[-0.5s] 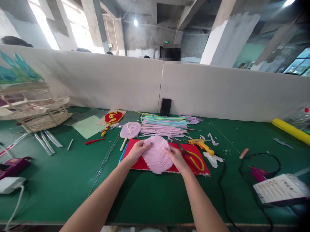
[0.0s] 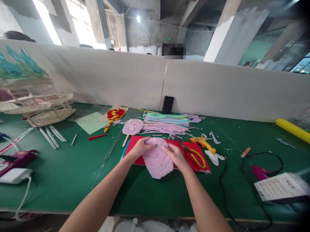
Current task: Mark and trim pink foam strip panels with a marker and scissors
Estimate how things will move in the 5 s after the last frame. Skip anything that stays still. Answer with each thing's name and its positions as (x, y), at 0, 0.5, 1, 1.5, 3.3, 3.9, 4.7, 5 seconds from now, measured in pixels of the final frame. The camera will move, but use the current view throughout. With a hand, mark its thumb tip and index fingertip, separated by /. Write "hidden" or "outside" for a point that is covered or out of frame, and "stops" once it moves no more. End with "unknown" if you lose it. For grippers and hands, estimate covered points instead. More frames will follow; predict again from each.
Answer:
pink foam strip panel: (158, 158) (158, 161) (157, 157) (158, 149) (154, 150) stops
yellow hot glue gun: (202, 143) (202, 143) (202, 143) (202, 143) hidden (222, 141) stops
yellow-handled scissors: (194, 156) (194, 156) (194, 156) (194, 156) (194, 156) (192, 153) (205, 155) (205, 155)
left hand: (157, 145)/(154, 141) (156, 144)/(150, 147) (151, 136)/(153, 144) (154, 141)/(152, 137) (148, 142)/(148, 138) stops
right hand: (163, 147)/(161, 148) (161, 149)/(161, 151) (163, 146)/(163, 149) (182, 137)/(177, 139) unknown

